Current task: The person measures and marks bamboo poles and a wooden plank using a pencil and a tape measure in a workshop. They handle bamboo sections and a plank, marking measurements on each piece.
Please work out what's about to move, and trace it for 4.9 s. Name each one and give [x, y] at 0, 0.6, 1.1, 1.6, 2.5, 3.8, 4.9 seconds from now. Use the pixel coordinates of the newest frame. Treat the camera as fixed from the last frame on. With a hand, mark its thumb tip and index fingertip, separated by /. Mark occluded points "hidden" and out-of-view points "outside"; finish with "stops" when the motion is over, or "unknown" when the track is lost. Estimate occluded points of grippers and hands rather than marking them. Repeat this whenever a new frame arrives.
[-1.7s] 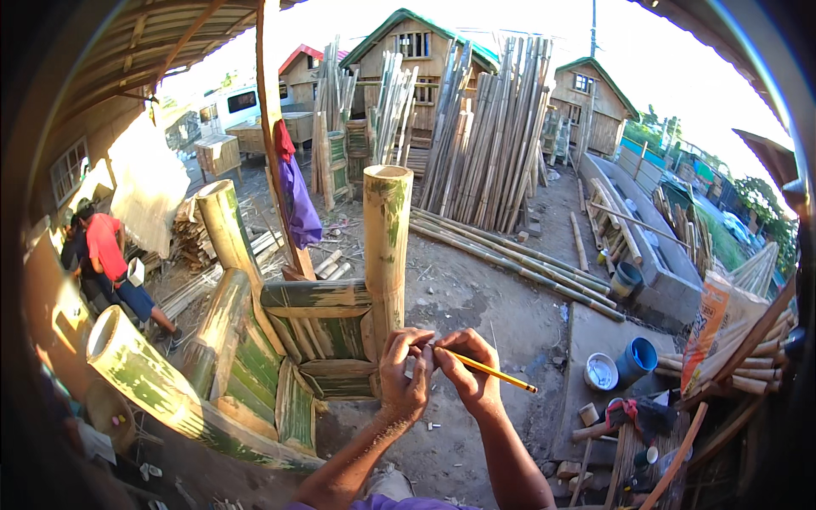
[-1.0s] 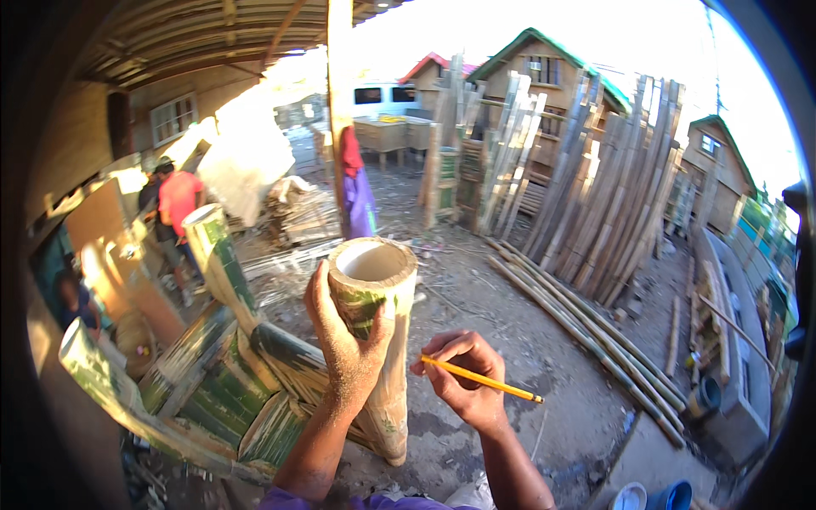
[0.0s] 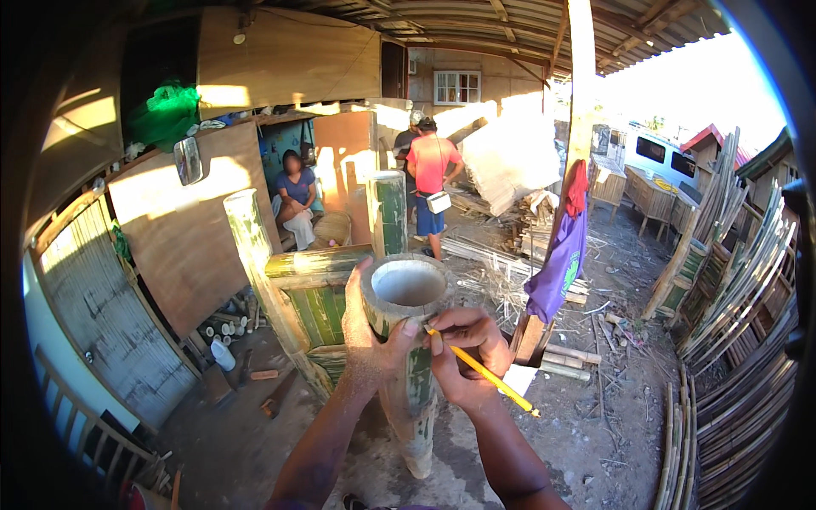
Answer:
yellow pencil: [483, 371] [480, 371] [478, 371] [469, 387] [460, 419] [468, 242] [426, 197]
left hand: [415, 317]/[364, 261] [410, 317]/[363, 259] [411, 317]/[363, 260] [409, 319]/[363, 259] [410, 315]/[366, 258] [398, 295]/[400, 271] [421, 363]/[425, 351]
right hand: [433, 339]/[449, 338] [431, 339]/[446, 336] [429, 337]/[443, 335] [423, 350]/[439, 352] [418, 384]/[428, 386] [437, 226]/[439, 222] [399, 187]/[398, 185]

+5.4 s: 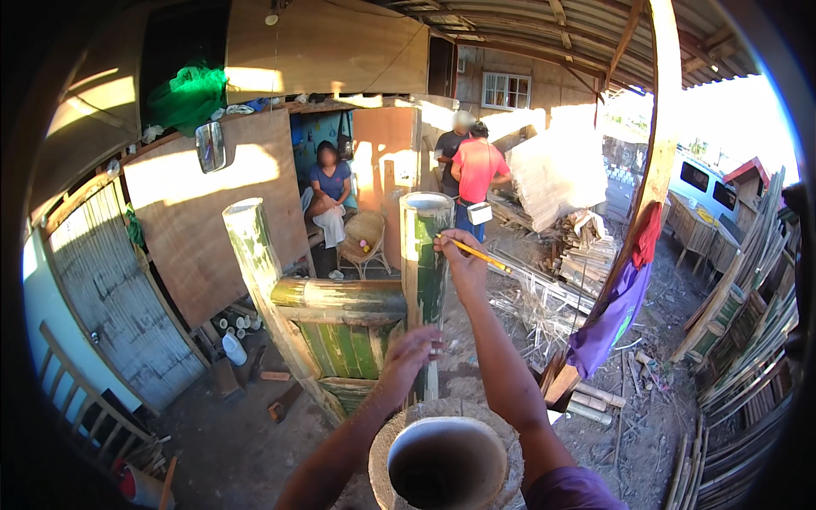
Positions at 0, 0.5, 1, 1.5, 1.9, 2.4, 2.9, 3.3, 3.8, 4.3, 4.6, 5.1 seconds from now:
yellow pencil: [474, 251] [475, 241] [473, 263] [477, 246] [470, 273] [467, 286] [477, 273] [479, 221] [257, 248] [225, 260] [214, 258] [235, 250]
left hand: [427, 347]/[436, 330] [425, 323]/[434, 298] [407, 253]/[415, 209] [402, 256]/[418, 208] [405, 256]/[419, 208] [405, 255]/[419, 208] [405, 256]/[420, 209] [405, 269]/[412, 225] [259, 319]/[273, 301] [219, 291]/[228, 292] [222, 267]/[225, 259] [267, 229]/[270, 235]
right hand: [444, 236]/[442, 232] [444, 225]/[442, 223] [441, 249]/[440, 246] [444, 231]/[442, 228] [439, 260]/[438, 259] [438, 277]/[436, 275] [444, 258]/[441, 256] [425, 235]/[421, 231] [237, 282]/[257, 295] [215, 255]/[226, 274] [213, 249]/[215, 259] [245, 240]/[246, 233]

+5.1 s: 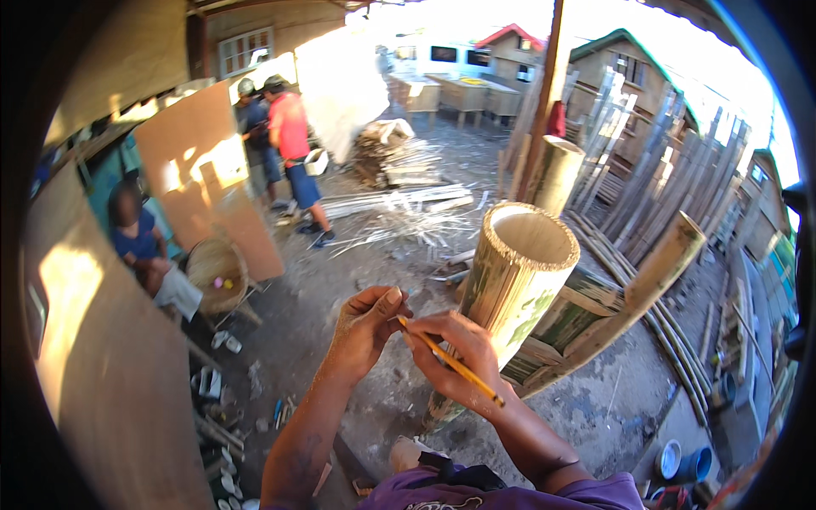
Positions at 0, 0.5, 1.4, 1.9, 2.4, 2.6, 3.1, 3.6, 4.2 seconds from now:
yellow pencil: [451, 362] [400, 320] [602, 210] [682, 248] [681, 248] [681, 248] [680, 244] [674, 252] [670, 260]
left hand: [391, 292]/[403, 295] [480, 216]/[488, 224] [543, 130]/[555, 127] [632, 192]/[642, 197] [667, 235]/[688, 225] stops
right hand: [414, 340]/[414, 325] [393, 297]/[396, 262] [608, 189]/[614, 189] [681, 234]/[685, 234] [683, 232]/[688, 233] [683, 233]/[687, 233] [682, 230]/[686, 230] [678, 239]/[682, 237] [674, 246]/[678, 246]

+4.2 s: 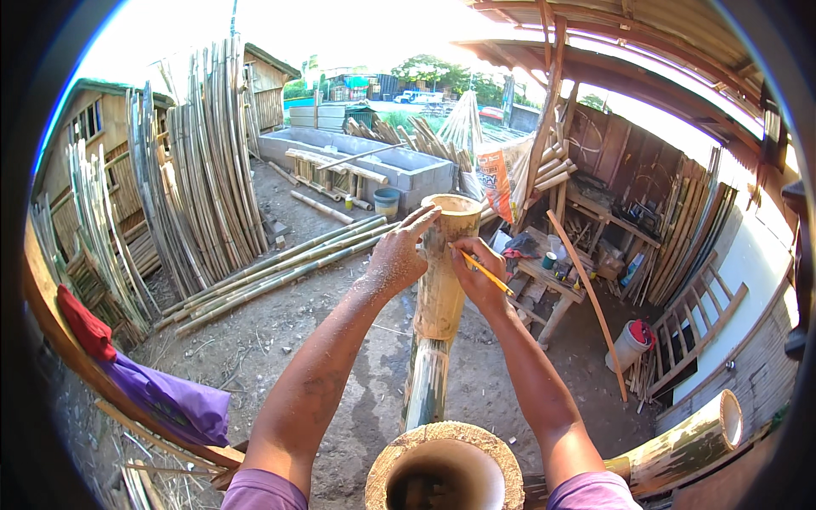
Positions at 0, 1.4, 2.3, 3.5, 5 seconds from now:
yellow pencil: [483, 269] [547, 306] [701, 482] [698, 485] outside
left hand: [414, 255]/[436, 210] [457, 262]/[466, 222] [674, 428]/[722, 410] [672, 430]/[721, 416] [569, 352]/[598, 330]
right hand: [456, 251]/[458, 245] [511, 285]/[512, 279] [714, 441]/[717, 443] [711, 443]/[713, 446] [626, 480]/[630, 476]

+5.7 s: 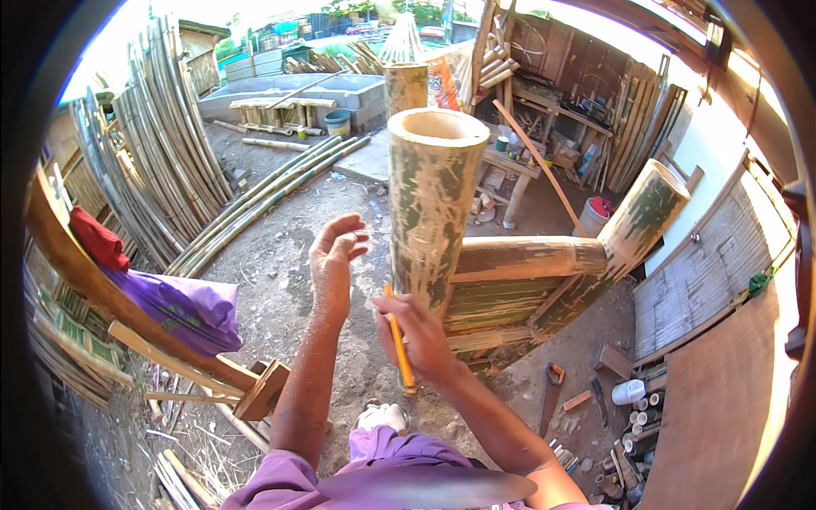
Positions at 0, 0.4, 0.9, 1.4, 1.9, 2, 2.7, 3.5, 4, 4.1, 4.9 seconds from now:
yellow pencil: [398, 342] [350, 250] [331, 220] [367, 155] [452, 135] [459, 135] [490, 155] hidden hidden hidden hidden
bamboo furniture frame with three posts: [459, 287] [459, 287] [459, 287] [459, 287] [459, 287] [459, 287] [459, 287] [459, 287] [437, 272] [426, 333] [390, 366]
left hand: [349, 237]/[356, 218] [326, 250]/[335, 240] [318, 232]/[322, 230] [352, 152]/[354, 155] [432, 134]/[434, 138] [437, 134]/[439, 138] [481, 146]/[483, 146] [510, 170]/[516, 178] [565, 232]/[588, 241] [591, 262]/[625, 261] [613, 399]/[669, 402]
right hand: [389, 322]/[380, 296] [341, 267]/[338, 240] [335, 205]/[346, 201] [383, 149]/[383, 153] [443, 132]/[442, 136] [451, 133]/[450, 138] [484, 162]/[486, 164] [503, 163]/[506, 167] [411, 72]/[408, 68] [409, 73]/[404, 73] [407, 68]/[402, 75]

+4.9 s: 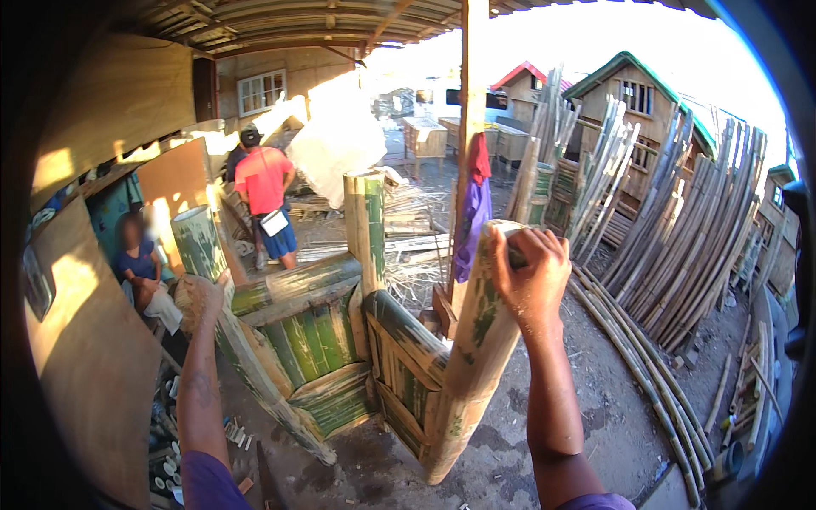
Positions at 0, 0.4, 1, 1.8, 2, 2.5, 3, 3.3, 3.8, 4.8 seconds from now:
bamboo furniture frame with three posts: [370, 331] [368, 334] [364, 348] [464, 376] [526, 354] [557, 325] [490, 345] [565, 356] [559, 377] [537, 416]
left hand: [227, 275]/[189, 278] [250, 239]/[222, 237] [253, 228]/[244, 225] [542, 402]/[556, 389] [600, 423]/[573, 431] [628, 399]/[609, 431] [649, 457]/[615, 454] [658, 457]/[637, 447] [651, 446]/[639, 442] [618, 408]/[614, 406]
right hand: [494, 236]/[510, 253] [394, 336]/[411, 361] [321, 412]/[354, 460] [607, 434]/[580, 436] [663, 406]/[625, 421] [544, 240]/[542, 232] [563, 264]/[548, 268] [603, 305]/[591, 311] [639, 276]/[628, 270] [614, 358]/[610, 365]

